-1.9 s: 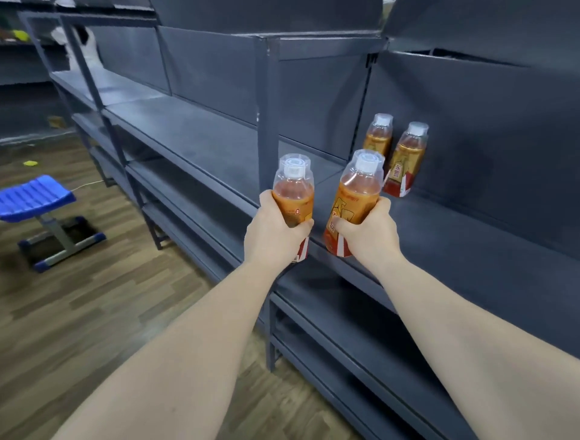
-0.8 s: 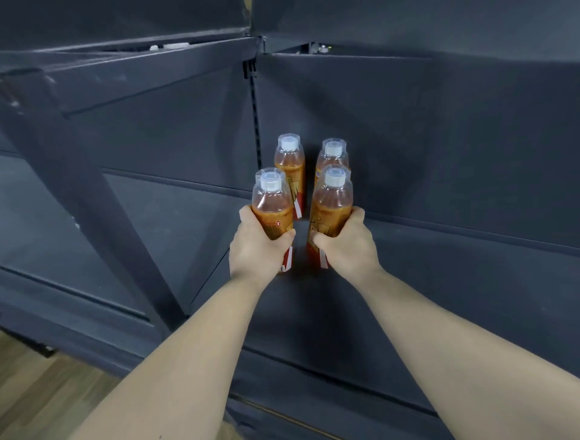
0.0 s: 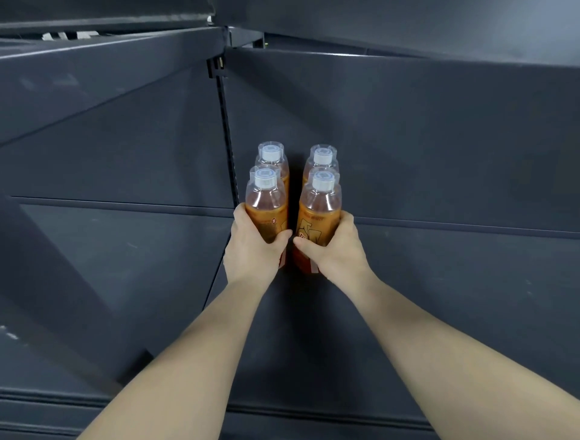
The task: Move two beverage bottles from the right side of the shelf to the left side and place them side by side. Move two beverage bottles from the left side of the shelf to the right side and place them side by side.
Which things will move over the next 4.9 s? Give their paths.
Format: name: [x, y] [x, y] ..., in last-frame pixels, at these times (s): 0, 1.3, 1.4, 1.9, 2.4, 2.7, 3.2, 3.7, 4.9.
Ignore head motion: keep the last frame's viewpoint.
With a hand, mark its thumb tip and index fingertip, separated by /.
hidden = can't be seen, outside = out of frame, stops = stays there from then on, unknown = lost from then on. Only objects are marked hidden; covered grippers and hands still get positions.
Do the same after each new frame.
left hand: [290, 228]/[248, 203] [287, 247]/[250, 220] [289, 244]/[251, 220] [292, 239]/[251, 213] [287, 238]/[256, 213] [287, 238]/[256, 210] [288, 244]/[246, 217] [334, 270]/[310, 239] outside
right hand: [296, 237]/[331, 208] [293, 241]/[328, 214] [296, 240]/[329, 214] [299, 235]/[330, 210] [298, 236]/[329, 212] [298, 236]/[329, 212] [300, 250]/[345, 220] [348, 281]/[366, 250] outside

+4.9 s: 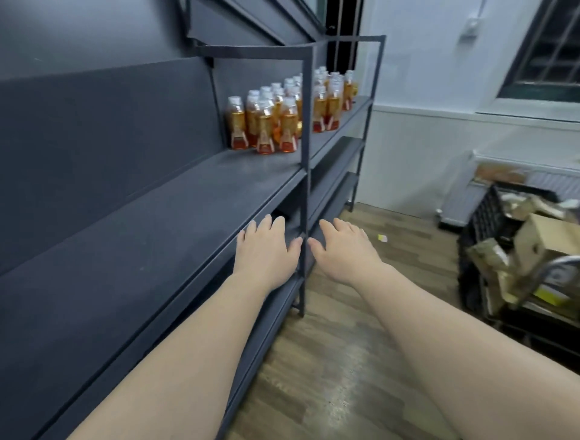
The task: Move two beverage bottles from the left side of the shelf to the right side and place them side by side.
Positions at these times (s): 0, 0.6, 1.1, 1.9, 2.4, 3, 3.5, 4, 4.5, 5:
left hand: [296, 237]/[279, 222] [378, 230]/[363, 217] [447, 203]/[430, 193] [428, 153]/[416, 147] [417, 141]/[407, 137] [409, 125]/[397, 122] [358, 116]/[346, 113] [321, 118]/[307, 116] [307, 124]/[299, 125] [295, 126]/[278, 124]
right hand: [312, 238]/[322, 227] [392, 234]/[406, 228] [462, 206]/[470, 203] [440, 157]/[448, 155] [426, 143]/[431, 143] [415, 128]/[416, 129] [364, 120]/[362, 118] [319, 123]/[312, 119] [305, 129]/[295, 120] [303, 136]/[294, 122]

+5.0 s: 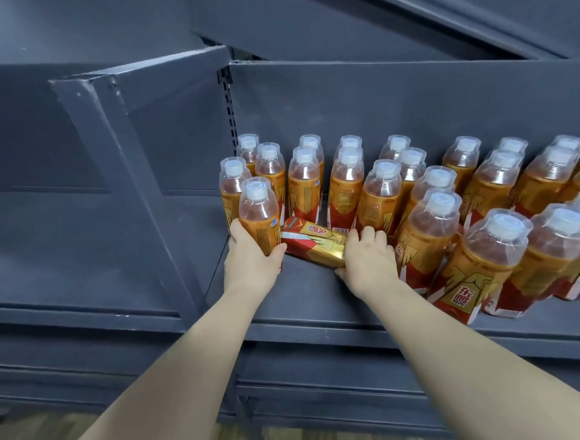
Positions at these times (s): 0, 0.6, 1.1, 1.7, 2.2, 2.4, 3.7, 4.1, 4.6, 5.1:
orange drink bottle with clear cap: [260, 222] [261, 224] [262, 227] [261, 227] [274, 237] [275, 247] outside outside outside outside
orange drink bottle with clear cap: [317, 243] [311, 231] [325, 230] [329, 230] [336, 239] [337, 253] [143, 421] outside outside outside
left hand: [284, 241]/[240, 216] [282, 242]/[242, 221] [286, 244]/[240, 219] [282, 244]/[243, 220] [295, 254]/[254, 225] [297, 265]/[254, 233] outside outside unknown
right hand: [336, 267]/[353, 230] [311, 240]/[342, 202] [311, 208]/[345, 177] [304, 248]/[338, 219] [310, 259]/[346, 228] [309, 275]/[348, 243] outside/[159, 389] outside outside outside

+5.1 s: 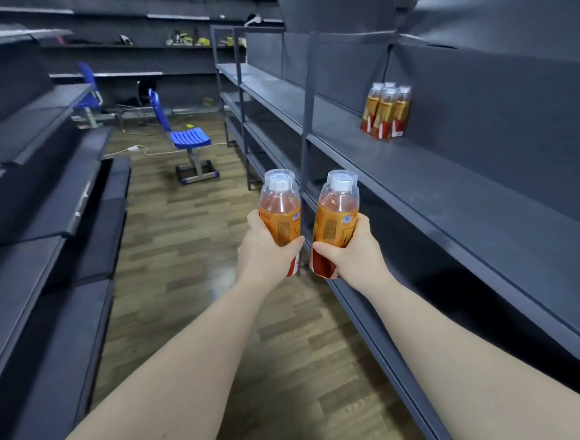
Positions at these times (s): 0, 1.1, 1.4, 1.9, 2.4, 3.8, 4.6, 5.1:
orange drink bottle with clear cap: [280, 221] [233, 155] [236, 146] [262, 131] [305, 126] [373, 131] [376, 132] [378, 133]
orange drink bottle with clear cap: [334, 223] [264, 144] [265, 136] [286, 124] [316, 116] [375, 119] stops
left hand: [301, 234]/[269, 216] [239, 151]/[217, 138] [243, 140]/[223, 129] [269, 125]/[253, 116] [302, 117]/[292, 108] [360, 115]/[359, 106] stops
right hand: [315, 241]/[343, 214] [250, 153]/[271, 138] [253, 145]/[272, 131] [275, 131]/[292, 121] [304, 121]/[322, 114] [362, 120]/[385, 117] [358, 123]/[384, 120] [360, 123]/[382, 121]

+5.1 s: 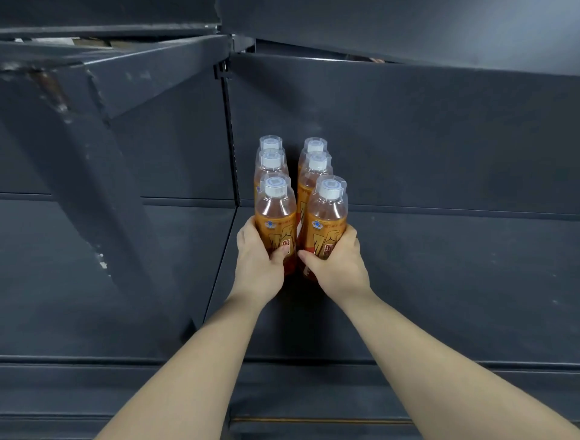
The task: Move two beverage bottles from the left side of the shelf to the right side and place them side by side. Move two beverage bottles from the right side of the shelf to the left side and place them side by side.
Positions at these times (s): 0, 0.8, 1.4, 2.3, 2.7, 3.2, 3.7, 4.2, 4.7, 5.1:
orange drink bottle with clear cap: [275, 223] [270, 220] [269, 217] [269, 216] [271, 212] [268, 222] [268, 222] hidden hidden hidden
left hand: [285, 244]/[262, 214] [275, 240]/[259, 208] [284, 242]/[259, 210] [290, 245]/[250, 212] [279, 243]/[247, 220] [412, 297]/[395, 250] outside outside outside outside
right hand: [300, 249]/[338, 222] [298, 244]/[328, 223] [297, 244]/[326, 226] [292, 256]/[335, 224] [317, 257]/[347, 230] [427, 300]/[447, 271] outside outside outside unknown

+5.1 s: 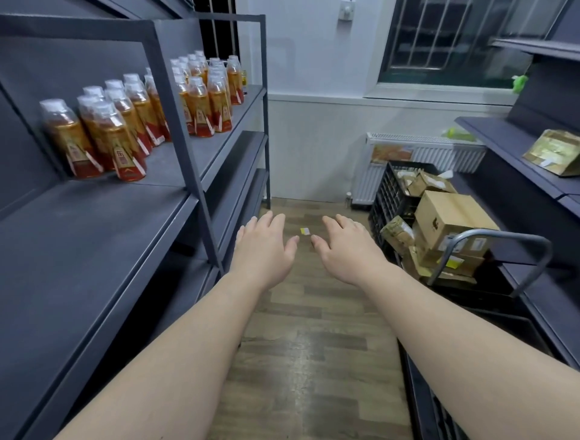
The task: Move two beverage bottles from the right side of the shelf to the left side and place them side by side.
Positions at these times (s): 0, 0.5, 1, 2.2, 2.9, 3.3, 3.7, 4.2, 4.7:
orange drink bottle with clear cap: [120, 142] [120, 142] [120, 142] [120, 142] [120, 142] [120, 142] [112, 137] [104, 146] [114, 143]
left hand: [293, 236]/[280, 216] [324, 182]/[310, 166] [311, 158]/[300, 148] [237, 127]/[219, 122] [175, 132]/[154, 129] [162, 133]/[146, 135] [134, 137]/[109, 151] [125, 140]/[96, 157] [132, 138]/[112, 149]
right hand: [315, 236]/[327, 220] [341, 184]/[347, 174] [326, 160]/[331, 154] [248, 126]/[242, 120] [182, 132]/[170, 125] [161, 130]/[146, 121] [145, 131]/[133, 114] [127, 133]/[124, 119] [137, 131]/[133, 122]

